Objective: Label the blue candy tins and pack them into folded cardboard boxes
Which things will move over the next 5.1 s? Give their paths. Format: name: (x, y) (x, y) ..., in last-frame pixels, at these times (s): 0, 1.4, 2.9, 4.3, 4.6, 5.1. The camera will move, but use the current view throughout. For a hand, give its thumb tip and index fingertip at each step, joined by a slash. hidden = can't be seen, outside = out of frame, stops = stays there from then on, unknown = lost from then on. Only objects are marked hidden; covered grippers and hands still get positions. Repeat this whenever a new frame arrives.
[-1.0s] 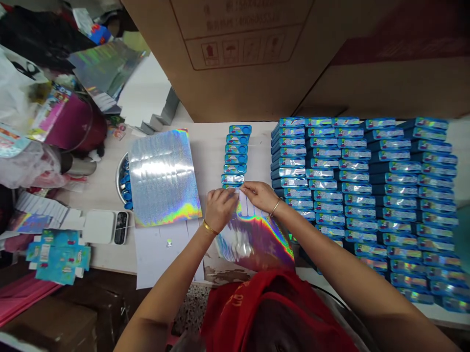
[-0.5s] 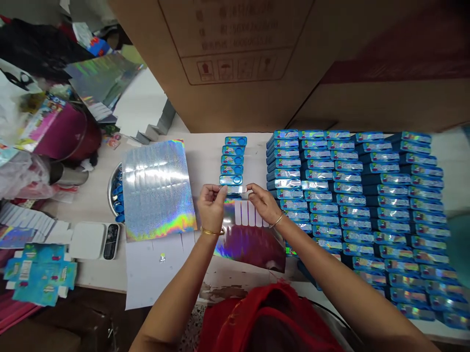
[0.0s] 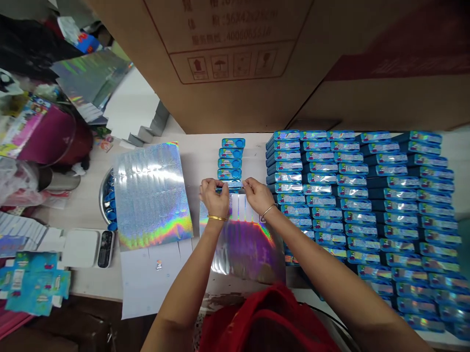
partly used holographic label sheet: (246, 240) (253, 256) (252, 244) (246, 255) (236, 274) (236, 283)
left hand: (225, 184)/(223, 187) (229, 219)/(233, 216) (238, 203)/(234, 204) (230, 220)/(226, 222) (233, 223)/(230, 226) (236, 226)/(232, 228)
right hand: (244, 183)/(242, 188) (236, 202)/(239, 210) (236, 209)/(242, 208) (238, 214)/(238, 217) (245, 210)/(248, 215) (245, 223)/(256, 234)

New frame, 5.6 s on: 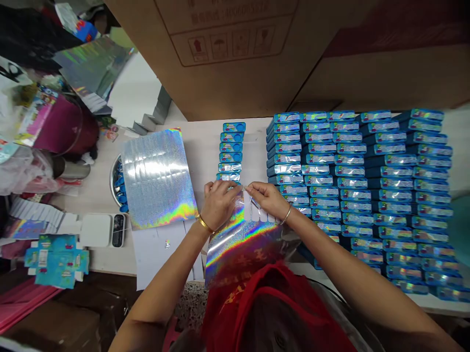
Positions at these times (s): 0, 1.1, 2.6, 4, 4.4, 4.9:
partly used holographic label sheet: (242, 240) (243, 220) (243, 223) (246, 216) stops
holographic label strip: (245, 189) (234, 171) (231, 158) stops
holographic label strip: hidden hidden (224, 193) (231, 154) (233, 145) (232, 147)
left hand: (238, 197)/(243, 191) (225, 167)/(222, 171) (219, 192)/(216, 195) (225, 150)/(219, 157) (225, 144)/(223, 147) (225, 147)/(209, 138)
right hand: (245, 188)/(252, 199) (244, 167)/(245, 177) (232, 191)/(234, 194) (239, 154)/(239, 162) (242, 144)/(242, 153) (242, 155)/(237, 149)

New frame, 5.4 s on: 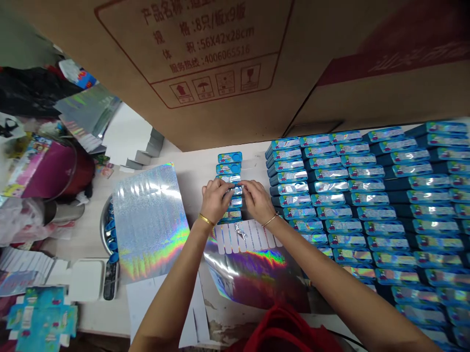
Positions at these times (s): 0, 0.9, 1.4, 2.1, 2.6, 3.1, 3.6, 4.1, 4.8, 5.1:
partly used holographic label sheet: (253, 266) (253, 266) (253, 266) (253, 266) (253, 266) (253, 266) (253, 266) (253, 266) (268, 283) (269, 287)
holographic label strip: (232, 180) (240, 185) (244, 188) (263, 199) (238, 205) (231, 182) stops
left hand: (233, 191)/(235, 189) (241, 192)/(242, 195) (246, 190)/(242, 193) (264, 200)/(253, 203) (238, 205)/(229, 191) (226, 189)/(221, 176) (226, 189)/(223, 174) (227, 189)/(212, 180) (218, 253)/(215, 244) (227, 260)/(225, 265)
right hand: (245, 191)/(237, 186) (240, 196)/(233, 187) (241, 196)/(234, 189) (284, 181)/(260, 198) (249, 198)/(253, 209) (240, 186)/(244, 194) (240, 186)/(244, 193) (240, 192)/(238, 186) (246, 242)/(248, 247) (243, 258)/(242, 252)

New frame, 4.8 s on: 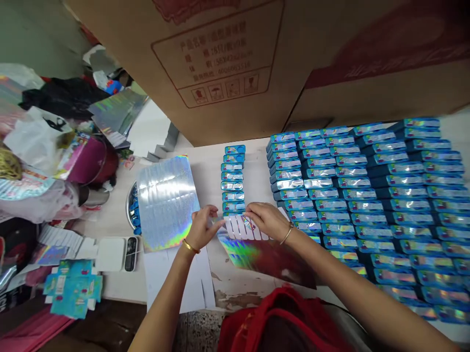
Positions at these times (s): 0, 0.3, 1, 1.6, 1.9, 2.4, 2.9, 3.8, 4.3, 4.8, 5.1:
partly used holographic label sheet: (264, 249) (265, 247) (264, 255) (265, 236) (265, 236) (265, 236) (265, 236) (271, 248) (266, 237) stops
holographic label strip: hidden hidden (232, 212) (232, 182) (236, 161) stops
holographic label strip: hidden hidden hidden hidden hidden hidden hidden (231, 209) (222, 212) (234, 154) (237, 146)
left hand: (224, 221)/(221, 216) (231, 221)/(229, 227) (226, 224)/(229, 224) (225, 177)/(220, 182) (227, 160)/(225, 162) (229, 157)/(227, 157) (227, 159)/(215, 153) (226, 220)/(232, 216) (211, 211)/(205, 215) (225, 155)/(223, 157) (229, 147)/(228, 149)
right hand: (246, 213)/(248, 218) (243, 220)/(243, 218) (239, 209)/(240, 214) (240, 180)/(240, 185) (244, 158)/(247, 166) (244, 155)/(245, 162) (243, 169)/(243, 171) (235, 208)/(238, 214) (236, 205)/(230, 205) (243, 151)/(246, 160) (246, 143)/(248, 150)

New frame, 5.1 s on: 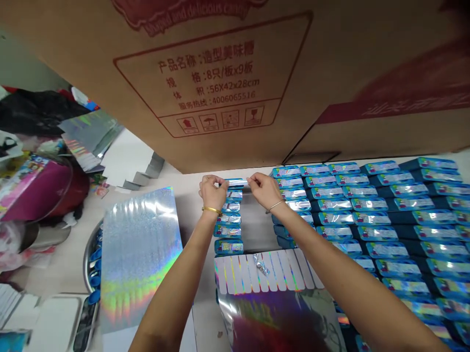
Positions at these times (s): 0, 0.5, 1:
left hand: (227, 182)/(225, 184) (227, 183)/(216, 176) (224, 182)/(204, 173)
right hand: (248, 179)/(250, 187) (246, 183)/(246, 178) (244, 205)/(243, 205)

